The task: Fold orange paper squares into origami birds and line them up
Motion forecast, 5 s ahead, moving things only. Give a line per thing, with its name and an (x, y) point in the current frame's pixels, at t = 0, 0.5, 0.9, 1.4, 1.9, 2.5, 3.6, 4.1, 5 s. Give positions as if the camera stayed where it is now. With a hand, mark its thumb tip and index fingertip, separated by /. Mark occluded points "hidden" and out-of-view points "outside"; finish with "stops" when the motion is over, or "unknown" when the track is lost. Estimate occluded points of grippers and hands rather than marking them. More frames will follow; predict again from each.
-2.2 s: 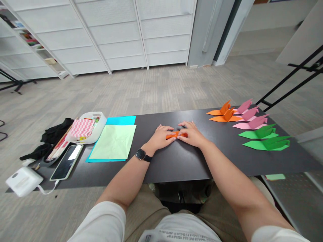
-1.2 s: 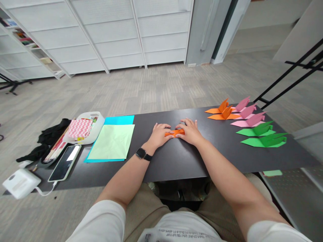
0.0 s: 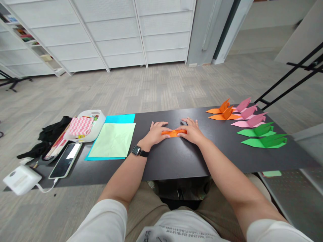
orange origami bird: (174, 133) (175, 134) (178, 133) (177, 133) (176, 134) (175, 129) stops
left hand: (169, 136)/(172, 132) (175, 137)/(177, 133) (175, 136)/(176, 136) (174, 134)/(175, 136) (173, 132)/(175, 132) (171, 130)/(172, 130) (172, 128)/(170, 130) (173, 128)/(173, 128) (175, 127)/(173, 130)
right hand: (178, 134)/(176, 130) (178, 134)/(176, 130) (179, 131)/(177, 129) (179, 131)/(178, 130) (178, 132)/(178, 132) (179, 128)/(177, 126) stops

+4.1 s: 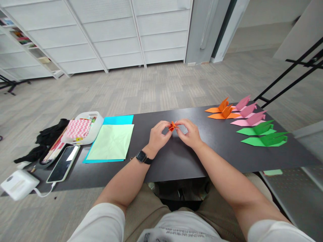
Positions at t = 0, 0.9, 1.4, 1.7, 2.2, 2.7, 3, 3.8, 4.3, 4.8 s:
orange origami bird: (173, 126) (174, 127) (174, 133) (174, 137) stops
left hand: (171, 129)/(172, 128) (173, 128)/(171, 131) (170, 130)/(169, 127) (171, 134)/(173, 132) (172, 135)/(175, 132) (172, 135)/(174, 130) (172, 138)/(174, 130) (173, 148)/(173, 138) (172, 139)/(173, 136) (171, 136)/(171, 137)
right hand: (177, 129)/(174, 126) (176, 128)/(177, 128) (177, 128)/(177, 118) (177, 133)/(173, 128) (176, 134)/(171, 130) (176, 134)/(171, 130) (177, 135)/(171, 130) (179, 137)/(174, 135) (179, 139)/(176, 136) (177, 135)/(177, 136)

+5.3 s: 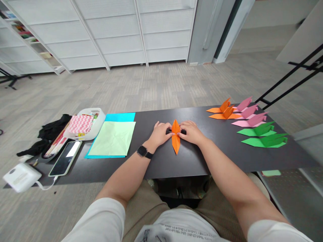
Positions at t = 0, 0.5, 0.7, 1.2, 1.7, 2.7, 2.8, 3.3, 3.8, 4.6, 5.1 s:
orange origami bird: (176, 136) (176, 137) (176, 137) (176, 136) (176, 136) (176, 124) (176, 125) (177, 133) (176, 130) (177, 126) (174, 120)
left hand: (173, 134)/(172, 131) (173, 134)/(173, 131) (174, 134)/(173, 132) (173, 135)/(173, 130) (172, 135)/(173, 134) (174, 126)/(172, 121) (174, 126)/(172, 122) (172, 126)/(173, 126) (173, 128)/(174, 123) (173, 126)/(173, 125) (170, 125)/(171, 124)
right hand: (178, 134)/(180, 134) (179, 133)/(178, 128) (178, 133)/(178, 129) (179, 134)/(179, 128) (179, 135)/(178, 132) (179, 126)/(178, 121) (179, 126)/(178, 122) (180, 124)/(178, 125) (180, 126)/(178, 126) (181, 125)/(179, 125) (181, 124)/(178, 121)

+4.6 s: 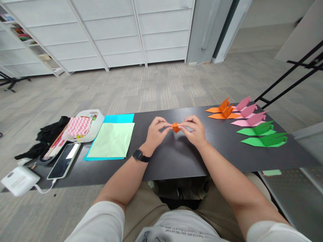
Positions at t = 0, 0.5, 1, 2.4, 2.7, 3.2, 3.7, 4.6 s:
orange origami bird: (176, 127) (172, 120) (178, 120) (175, 124) (173, 123) (175, 132) (175, 134) (173, 134)
left hand: (172, 127)/(172, 126) (169, 126)/(170, 125) (171, 130)/(173, 125) (170, 126)/(170, 126) (168, 125)/(169, 127) (170, 128)/(171, 127) (171, 134)/(169, 133) (170, 129)/(169, 124)
right hand: (179, 126)/(178, 126) (180, 125)/(176, 121) (180, 123)/(182, 115) (178, 125)/(177, 124) (179, 125)/(177, 121) (178, 128)/(178, 129) stops

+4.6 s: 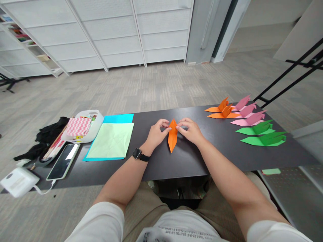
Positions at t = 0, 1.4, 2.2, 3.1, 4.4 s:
right hand: (177, 126)/(176, 128) (182, 126)/(179, 124) (179, 127)/(180, 127) (178, 127)/(179, 120) (176, 130)/(176, 130)

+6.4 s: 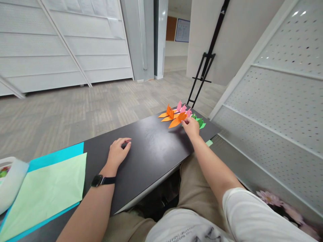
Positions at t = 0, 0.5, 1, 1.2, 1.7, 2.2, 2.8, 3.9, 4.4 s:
right hand: (183, 121)/(184, 124) (179, 123)/(180, 124) (179, 123)/(179, 124) (178, 123)/(179, 124) (179, 123)/(179, 124) (178, 123)/(179, 124) (179, 123)/(179, 124) (174, 129)/(174, 126) (169, 127)/(168, 124)

